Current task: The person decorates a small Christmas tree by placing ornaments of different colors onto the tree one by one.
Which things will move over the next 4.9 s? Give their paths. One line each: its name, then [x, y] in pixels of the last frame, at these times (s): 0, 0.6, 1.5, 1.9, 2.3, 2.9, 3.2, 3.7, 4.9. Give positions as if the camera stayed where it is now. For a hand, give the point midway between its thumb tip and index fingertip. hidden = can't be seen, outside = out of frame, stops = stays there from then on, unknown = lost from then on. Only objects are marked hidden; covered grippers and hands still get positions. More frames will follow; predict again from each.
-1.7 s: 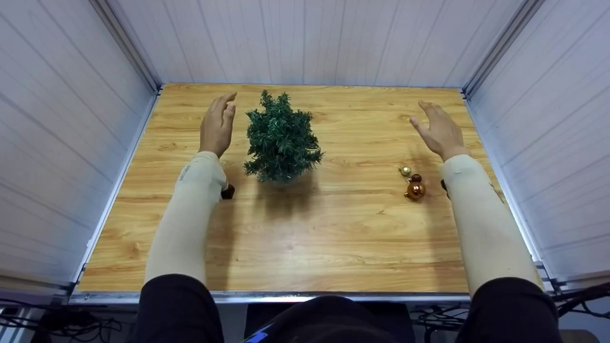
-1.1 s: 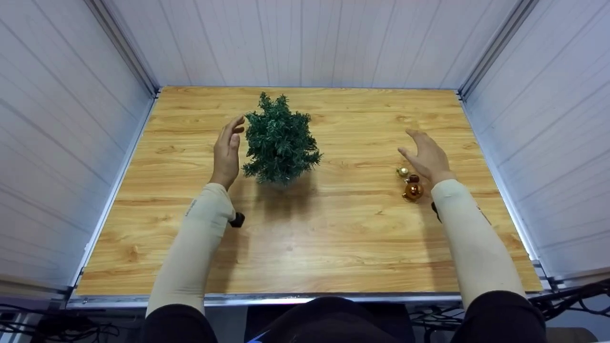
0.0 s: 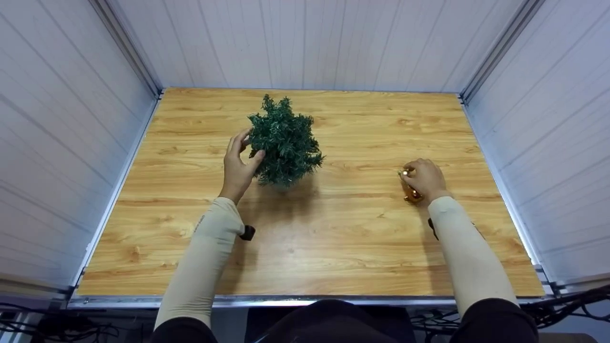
small pale gold ball ornament: [405, 173] [405, 172] [404, 172] [404, 169] [404, 169] [399, 167] [392, 167] [385, 165] [372, 162]
left hand: [254, 137] [251, 138] [254, 147] stops
right hand: [400, 171] [399, 170] [399, 169] [399, 168] [400, 167] [395, 166] [390, 166] [382, 162] [370, 162]

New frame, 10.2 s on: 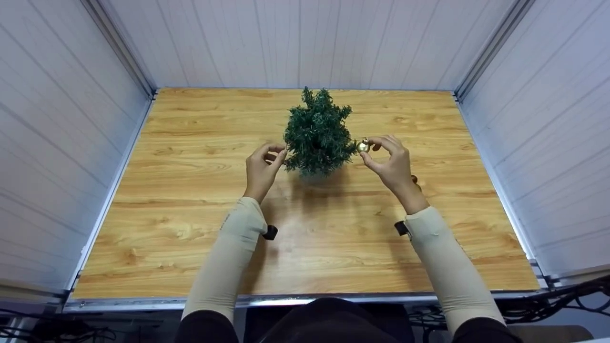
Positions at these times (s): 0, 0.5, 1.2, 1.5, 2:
small pale gold ball ornament: [363, 148] [357, 155] [348, 162] [344, 162] [340, 164]
left hand: [282, 148] [285, 159] [291, 162] [294, 164] [301, 171]
right hand: [360, 145] [355, 152] [346, 159] [342, 159] [338, 161]

